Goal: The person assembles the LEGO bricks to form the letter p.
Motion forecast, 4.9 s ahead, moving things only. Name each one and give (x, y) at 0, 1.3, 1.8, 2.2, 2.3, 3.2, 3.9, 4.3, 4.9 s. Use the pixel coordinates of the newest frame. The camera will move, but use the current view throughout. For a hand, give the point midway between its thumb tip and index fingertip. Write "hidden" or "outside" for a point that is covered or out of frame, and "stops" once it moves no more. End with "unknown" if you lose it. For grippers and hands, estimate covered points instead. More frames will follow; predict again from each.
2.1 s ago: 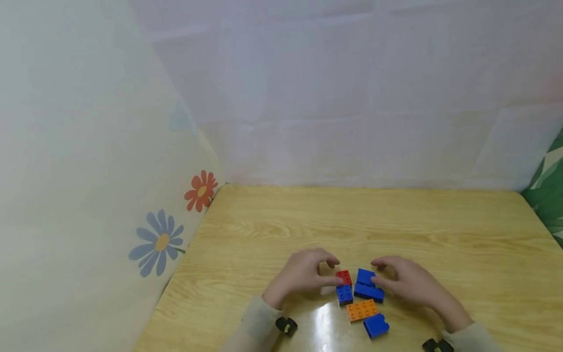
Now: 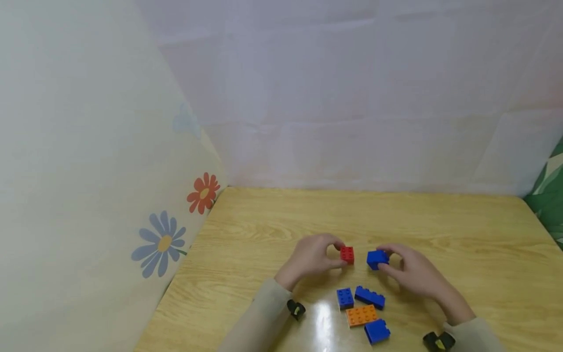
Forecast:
blue square brick: (377, 259) (365, 238) (357, 239) stops
left hand: (327, 255) (333, 248) (334, 248) (333, 248) (333, 248) (333, 248) (335, 246) (335, 241) (336, 241)
right hand: (356, 255) (345, 232) (336, 234) (333, 235) (332, 235) (331, 237) (345, 247) (347, 271) (353, 293)

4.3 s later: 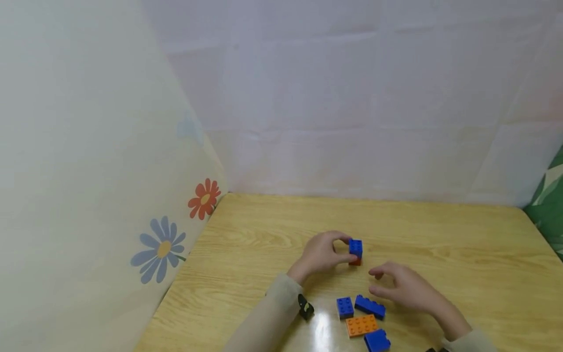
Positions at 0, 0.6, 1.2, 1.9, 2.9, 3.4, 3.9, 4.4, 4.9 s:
long blue rectangular brick: (369, 307) (368, 306) (369, 306) (370, 291) (371, 262) (367, 246) stops
right hand: (348, 279) (354, 302) (354, 306) (354, 291) (351, 260) (350, 245) (346, 242) stops

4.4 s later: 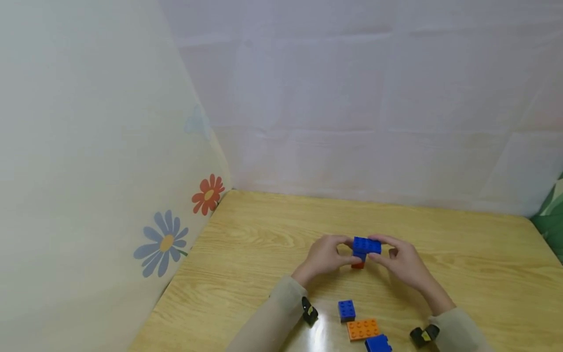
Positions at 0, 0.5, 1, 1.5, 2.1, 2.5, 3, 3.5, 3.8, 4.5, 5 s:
blue square brick: (347, 311) (347, 311) (347, 311) (347, 311) (347, 311) (347, 311) (347, 311) (347, 311) (347, 310) (350, 290) (355, 266)
right hand: (348, 244) (349, 245) (349, 246) (350, 245) (351, 257) (339, 275) (330, 298) (326, 308) (327, 305) (331, 286) (338, 263)

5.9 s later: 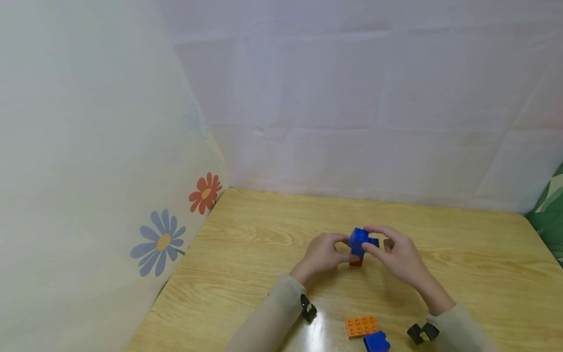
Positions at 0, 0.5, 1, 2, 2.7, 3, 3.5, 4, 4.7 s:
right hand: (343, 236) (344, 231) (343, 229) (341, 230) (344, 229) (354, 237) (363, 277) (360, 320) (358, 337)

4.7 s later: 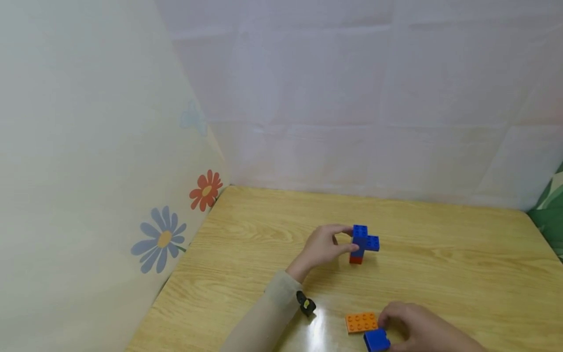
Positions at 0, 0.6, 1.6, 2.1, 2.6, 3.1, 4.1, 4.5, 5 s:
blue square brick: (376, 340) (382, 328) (390, 259) (388, 239) (384, 237) stops
right hand: (361, 334) (367, 324) (372, 256) (369, 237) (364, 234) (361, 234) (361, 241) (353, 270) (344, 305)

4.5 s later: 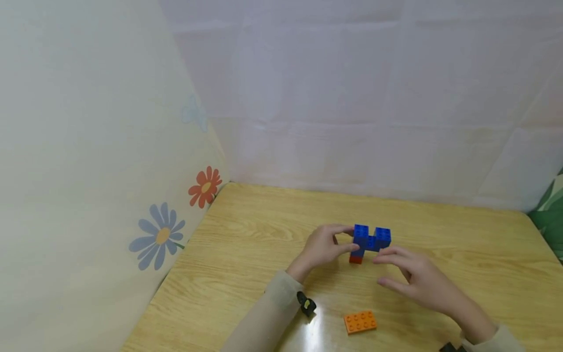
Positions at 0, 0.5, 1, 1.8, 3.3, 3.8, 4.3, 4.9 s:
flat orange rectangular brick: (360, 322) (360, 322) (360, 322) (360, 320) (370, 238) (370, 229) stops
right hand: (354, 270) (344, 305) (343, 320) (344, 316) (357, 240) (357, 229) stops

